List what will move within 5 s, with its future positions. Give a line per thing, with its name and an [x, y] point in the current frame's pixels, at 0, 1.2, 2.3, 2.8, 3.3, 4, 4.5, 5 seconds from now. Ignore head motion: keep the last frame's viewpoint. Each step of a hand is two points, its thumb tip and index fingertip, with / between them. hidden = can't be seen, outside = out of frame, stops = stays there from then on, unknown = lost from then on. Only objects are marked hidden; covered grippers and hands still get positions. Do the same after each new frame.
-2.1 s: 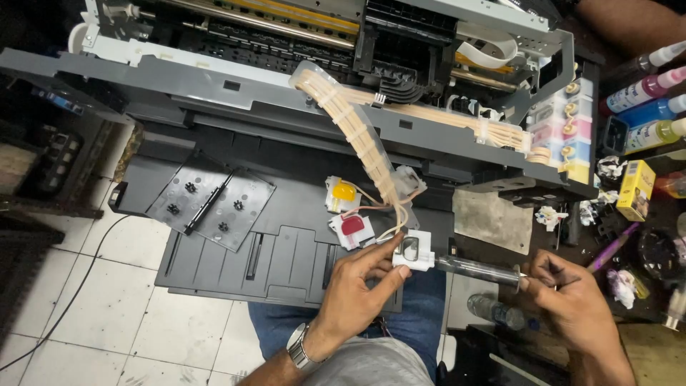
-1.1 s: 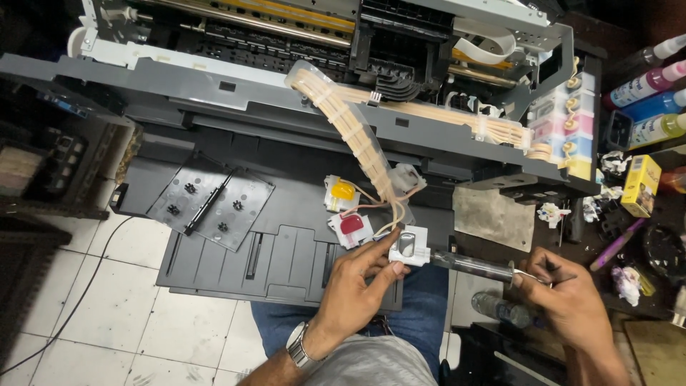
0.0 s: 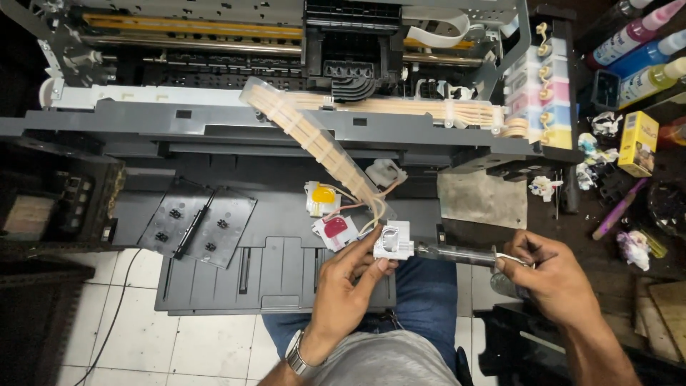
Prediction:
plastic syringe with dark ink: [463, 255] [464, 264] [460, 264] [458, 263] [456, 263] [451, 254] [453, 245] [456, 244]
left hand: [387, 260]/[382, 226] [381, 259]/[380, 225] [380, 262]/[379, 227] [377, 260]/[377, 227] [377, 260]/[376, 227] [373, 259]/[367, 223] [373, 261]/[366, 226] [375, 264]/[368, 228]
right hand: [497, 262]/[533, 265] [499, 279]/[538, 287] [495, 279]/[533, 287] [492, 276]/[529, 286] [492, 278]/[530, 289] [466, 272]/[472, 243] [473, 259]/[476, 233] [476, 244]/[482, 233]

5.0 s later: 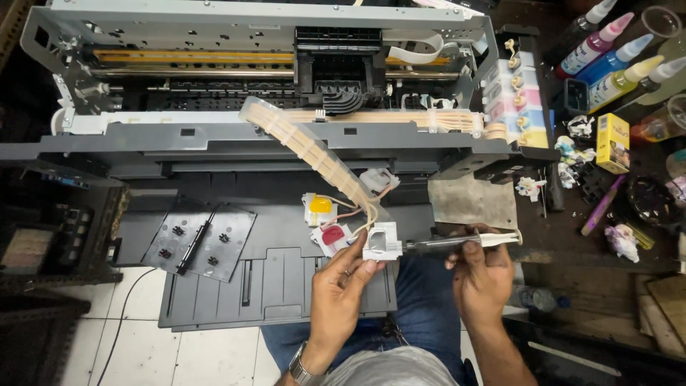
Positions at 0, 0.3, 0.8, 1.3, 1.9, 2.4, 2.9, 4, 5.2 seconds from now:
plastic syringe with dark ink: [450, 242] [445, 238] [446, 233] [449, 233] [449, 226] [676, 186] outside hidden outside
white damper with black ink: [381, 241] [378, 240] [376, 239] [375, 238] [374, 236] [374, 238] [378, 247] [349, 253] [352, 254]
left hand: [373, 263]/[365, 230] [371, 262]/[361, 228] [371, 261]/[360, 228] [369, 260]/[359, 227] [369, 260]/[356, 228] [370, 260]/[356, 231] [374, 270]/[361, 236] [342, 265]/[338, 230] [333, 272]/[323, 248]
right hand: [470, 240]/[474, 230] [465, 238]/[479, 218] [467, 243]/[485, 206] [467, 245]/[498, 209] [470, 237]/[492, 209] outside outside unknown

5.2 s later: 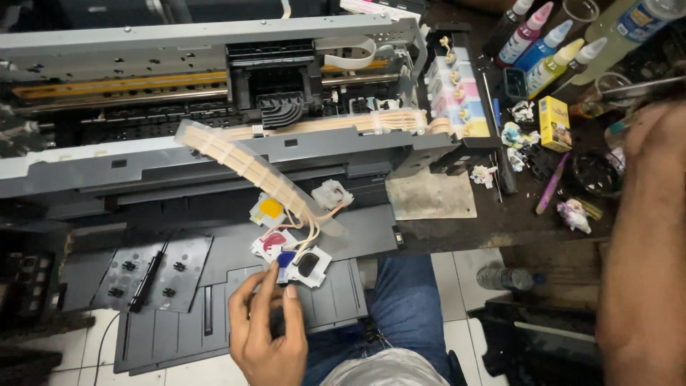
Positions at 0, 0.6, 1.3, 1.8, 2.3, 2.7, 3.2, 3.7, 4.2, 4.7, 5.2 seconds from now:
plastic syringe with dark ink: [641, 89] [558, 126] [545, 134] [558, 137] [498, 192] [470, 188] [478, 201] stops
white damper with black ink: [310, 266] [310, 266] [310, 266] [310, 266] [313, 265] [303, 257] [296, 260] [294, 258] [291, 260] [293, 258] [301, 250]
crumpled ink-stained white tissue: [482, 176] [482, 176] [482, 176] [482, 176] [482, 176] [482, 176] [484, 175] [415, 230] [296, 261] [296, 265] [303, 254]
left hand: [288, 288]/[274, 266] [382, 312]/[391, 298] [370, 310]/[378, 292] [311, 304]/[313, 280] [298, 288]/[309, 260] [289, 277]/[290, 252] [277, 280]/[283, 262] [277, 277]/[281, 259] [277, 279]/[287, 258] [272, 290]/[288, 253] [278, 276]/[297, 243]
right hand: outside/[674, 75] [565, 115]/[593, 109] [551, 126]/[570, 117] [564, 126]/[582, 119] [500, 189]/[520, 190] [478, 197]/[494, 193] [491, 184]/[497, 171] [440, 235]/[444, 217] [313, 271]/[296, 249] [313, 271]/[301, 257] [315, 256]/[310, 245]

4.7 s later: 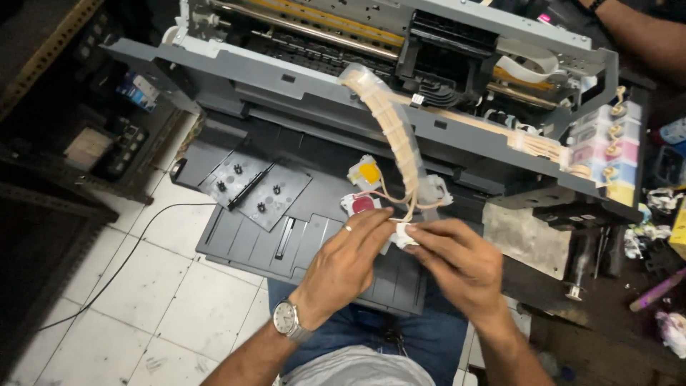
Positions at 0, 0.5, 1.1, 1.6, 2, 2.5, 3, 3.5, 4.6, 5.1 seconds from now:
white damper with black ink: [393, 227] [402, 224] [401, 225] [406, 226] [414, 221] [413, 227] [411, 227] [403, 228] [393, 239] hidden
translucent white empty damper: [433, 191] [433, 191] [433, 191] [433, 191] [433, 191] [433, 191] [433, 191] [433, 191] [447, 206] [455, 220]
crumpled ink-stained white tissue: [404, 235] [416, 228] [423, 234] [425, 236] [449, 241] [442, 236] [433, 229] [502, 230] [482, 244] [484, 264]
left hand: [360, 246]/[395, 221] [367, 237]/[404, 216] [381, 231]/[397, 214] [389, 234]/[404, 218] [390, 231]/[403, 215] [391, 237]/[407, 220] [383, 236]/[409, 222] [383, 238]/[393, 222] [436, 259]/[441, 239] [444, 248]/[439, 208]
right hand: [411, 248]/[410, 230] [420, 236]/[421, 223] [425, 246]/[425, 231] [424, 237]/[424, 226] [435, 254]/[447, 234] [428, 249]/[437, 232] [421, 244]/[425, 230] [494, 230]/[486, 221] [444, 228]/[466, 223] [445, 244]/[466, 241]

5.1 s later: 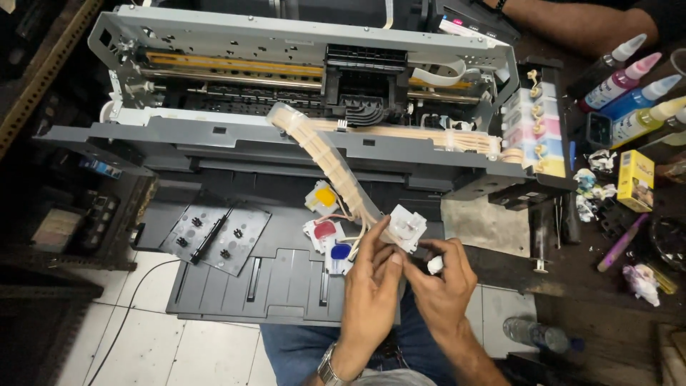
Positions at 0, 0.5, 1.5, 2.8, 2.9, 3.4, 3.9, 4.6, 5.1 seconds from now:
plastic syringe with dark ink: [539, 239] [539, 239] [542, 240] [464, 262] [463, 261] [466, 259] [458, 257] [450, 260] [460, 253]
translucent white empty damper: [404, 227] [389, 230] [394, 232] stops
crumpled ink-stained white tissue: [435, 264] [444, 277] [495, 232] stops
left hand: [398, 256]/[388, 219] [385, 243]/[381, 228] [385, 244]/[377, 210] [378, 240]/[381, 214] [379, 241]/[382, 214] [385, 246]/[388, 215] stops
right hand: [405, 250]/[422, 244] [428, 264]/[429, 252] [538, 254]/[562, 246] [477, 271]/[470, 254] [476, 271]/[470, 254] [475, 275]/[473, 252] [469, 270]/[467, 248] [462, 275]/[461, 249] [490, 269]/[476, 239]

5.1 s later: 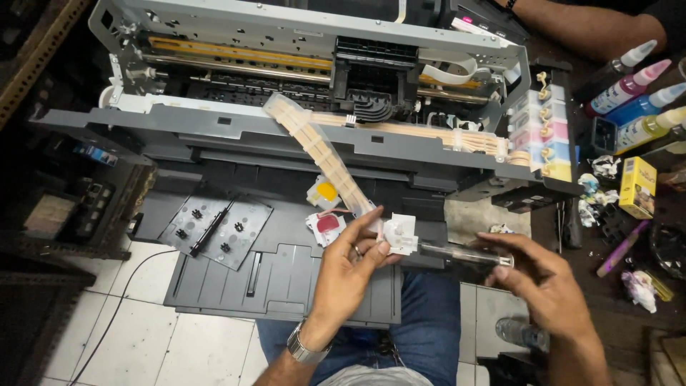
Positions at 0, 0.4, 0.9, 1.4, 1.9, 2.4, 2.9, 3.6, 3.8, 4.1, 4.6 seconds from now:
plastic syringe with dark ink: [465, 254] [463, 254] [461, 256] [464, 252] [438, 279] [434, 288] [430, 289] [448, 284] [448, 285] [449, 278] [447, 276]
translucent white empty damper: [401, 234] [400, 236] [397, 238] [397, 239] [392, 241] [392, 246] [393, 248] [394, 254] [394, 254] [396, 253] [402, 246]
left hand: [387, 247]/[383, 210] [385, 248]/[378, 212] [384, 249]/[378, 215] [377, 248]/[378, 217] [371, 242]/[375, 214] [371, 243]/[379, 219] [370, 244]/[384, 224] [371, 250]/[390, 229] [371, 251]/[390, 229] [372, 248]/[393, 226] [379, 251]/[391, 216]
right hand: [494, 271]/[480, 240] [504, 273]/[501, 255] [491, 263]/[505, 260] [499, 257]/[507, 252] [465, 297]/[469, 291] [457, 306]/[466, 305] [451, 306]/[461, 307] [461, 299]/[471, 297] [461, 298]/[471, 298] [464, 295]/[477, 296] [469, 294]/[476, 290]

